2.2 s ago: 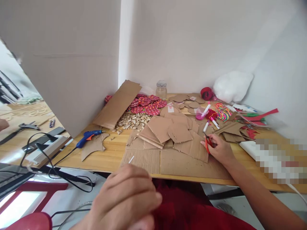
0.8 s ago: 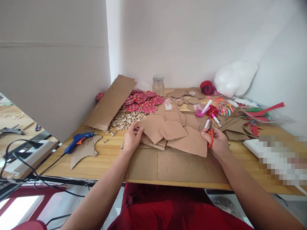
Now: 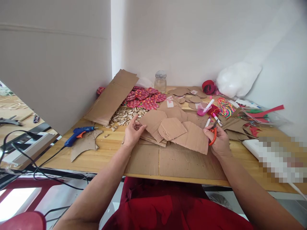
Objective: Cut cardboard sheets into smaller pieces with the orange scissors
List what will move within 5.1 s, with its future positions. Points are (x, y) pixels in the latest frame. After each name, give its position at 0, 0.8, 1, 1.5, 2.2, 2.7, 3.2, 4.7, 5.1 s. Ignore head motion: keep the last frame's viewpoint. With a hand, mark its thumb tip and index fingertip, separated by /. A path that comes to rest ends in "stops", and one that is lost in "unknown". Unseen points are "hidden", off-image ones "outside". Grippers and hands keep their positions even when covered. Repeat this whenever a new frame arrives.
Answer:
orange scissors: (214, 133) (185, 127) (181, 125) (190, 122) (190, 124) (189, 122) hidden (184, 131) (182, 133)
bunch of small cut cardboard pieces: (174, 131) (162, 128) (156, 126) (155, 109) (165, 108) (159, 130) (166, 132) (164, 137) (164, 137)
rounded cardboard cutout with white label: (170, 105) (170, 105) (170, 105) (170, 105) (170, 105) (170, 105) (170, 105) (175, 102) (179, 100)
left hand: (147, 126)/(139, 116) (153, 132)/(148, 120) (148, 127)/(144, 121) (146, 112)/(143, 112) (154, 104)/(150, 104) (152, 122)/(144, 118) (160, 125)/(149, 116) (168, 115)/(174, 107) (174, 109)/(177, 104)
right hand: (202, 129)/(206, 130) (178, 123)/(183, 123) (176, 120)/(180, 120) (185, 116)/(188, 118) (188, 114)/(188, 118) (186, 115)/(187, 118) unknown

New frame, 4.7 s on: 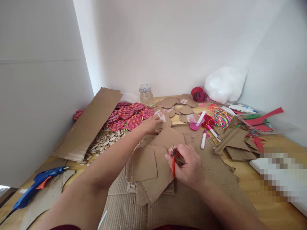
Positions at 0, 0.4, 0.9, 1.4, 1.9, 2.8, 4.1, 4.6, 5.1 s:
orange scissors: (174, 163) (172, 168) (171, 169) (172, 166) (172, 165) (171, 163) (168, 166) (167, 167) (175, 162)
long cardboard sheet with pink outlines: (90, 123) (90, 123) (90, 123) (90, 123) (90, 123) (91, 120) (98, 123) (96, 120) (65, 77)
rounded cardboard cutout with white label: (162, 118) (167, 115) (166, 113) (164, 110) stops
left hand: (157, 133)/(163, 122) (163, 124)/(166, 118) (161, 121)/(162, 118) (136, 116)/(136, 113) (78, 138)/(63, 137) (68, 133)/(65, 133) (99, 133)/(78, 127) (93, 152)/(89, 146) (37, 154)/(40, 147)
right hand: (169, 155)/(172, 156) (167, 159)/(169, 159) (166, 159)/(168, 160) (166, 160)/(170, 160) (165, 161)/(168, 158) (163, 160)/(167, 156) (161, 162)/(164, 159) (159, 163)/(163, 160) (165, 157)/(168, 153)

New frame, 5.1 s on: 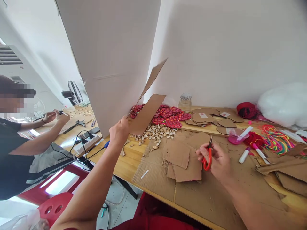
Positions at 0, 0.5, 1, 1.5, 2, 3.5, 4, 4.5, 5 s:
orange scissors: (209, 156) (265, 187) outside outside outside outside outside outside outside
long cardboard sheet with pink outlines: (149, 84) (269, 150) (296, 172) (264, 165) (227, 167) (178, 137) (181, 137) (188, 148) (190, 153)
left hand: (126, 121)/(125, 118) (163, 182)/(175, 168) (170, 189)/(171, 166) (171, 194)/(167, 174) (153, 174)/(155, 165) (146, 167)/(147, 158) (146, 169)/(148, 160) (151, 176)/(153, 164) (150, 180)/(153, 166)
right hand: (201, 148)/(203, 149) (258, 159)/(241, 147) (293, 200)/outside (251, 200)/(255, 199) (235, 207)/(238, 198) outside outside outside outside

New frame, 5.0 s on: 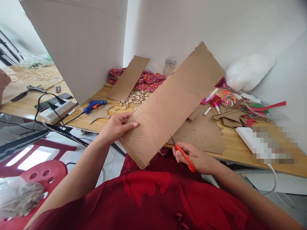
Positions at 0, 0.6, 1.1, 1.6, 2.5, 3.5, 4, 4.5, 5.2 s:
long cardboard sheet with pink outlines: (173, 103) (174, 104) (173, 103) (171, 96) (186, 105) (187, 102) (184, 109) (182, 110) (189, 103)
left hand: (140, 124)/(141, 117) (139, 127)/(141, 120) (139, 130)/(141, 121) (145, 127)/(144, 117) (158, 129)/(157, 119) (159, 132)/(157, 120) stops
right hand: (175, 152)/(179, 159) (170, 154)/(177, 163) (170, 156)/(180, 164) (168, 154)/(178, 163) (172, 152)/(183, 166) (169, 152)/(181, 163) (172, 152)/(182, 167) (170, 153)/(180, 165) (178, 155)/(187, 170)

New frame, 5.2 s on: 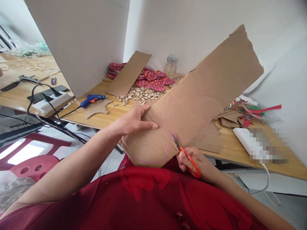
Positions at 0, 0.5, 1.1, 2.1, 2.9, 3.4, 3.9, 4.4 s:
orange scissors: (184, 153) (189, 155) (189, 152) (188, 153) (187, 157) (186, 163) (180, 161) (181, 163)
long cardboard sheet with pink outlines: (192, 100) (178, 106) (178, 110) (177, 115) (194, 102) (188, 101) (188, 98) (201, 94)
left hand: (160, 127)/(159, 118) (157, 119)/(157, 114) (160, 123)/(162, 114) (164, 116)/(162, 120) (164, 119)/(157, 124) (157, 121)/(157, 116) (154, 124)/(155, 116) (158, 126)/(157, 119)
right hand: (178, 152)/(186, 167) (183, 154)/(192, 169) (179, 149)/(191, 164) (180, 151)/(187, 163) (179, 158)/(189, 170) (176, 163)/(185, 165) (169, 163)/(168, 161) (171, 164)/(168, 160)

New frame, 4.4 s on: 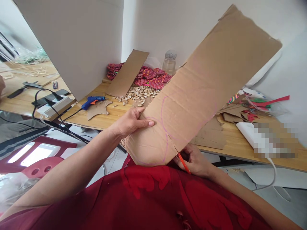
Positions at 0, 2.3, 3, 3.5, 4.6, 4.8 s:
orange scissors: (182, 160) hidden (181, 149) (181, 149) (181, 151) (182, 152)
long cardboard sheet with pink outlines: (199, 89) (189, 96) (186, 102) (186, 103) (186, 106) (190, 102)

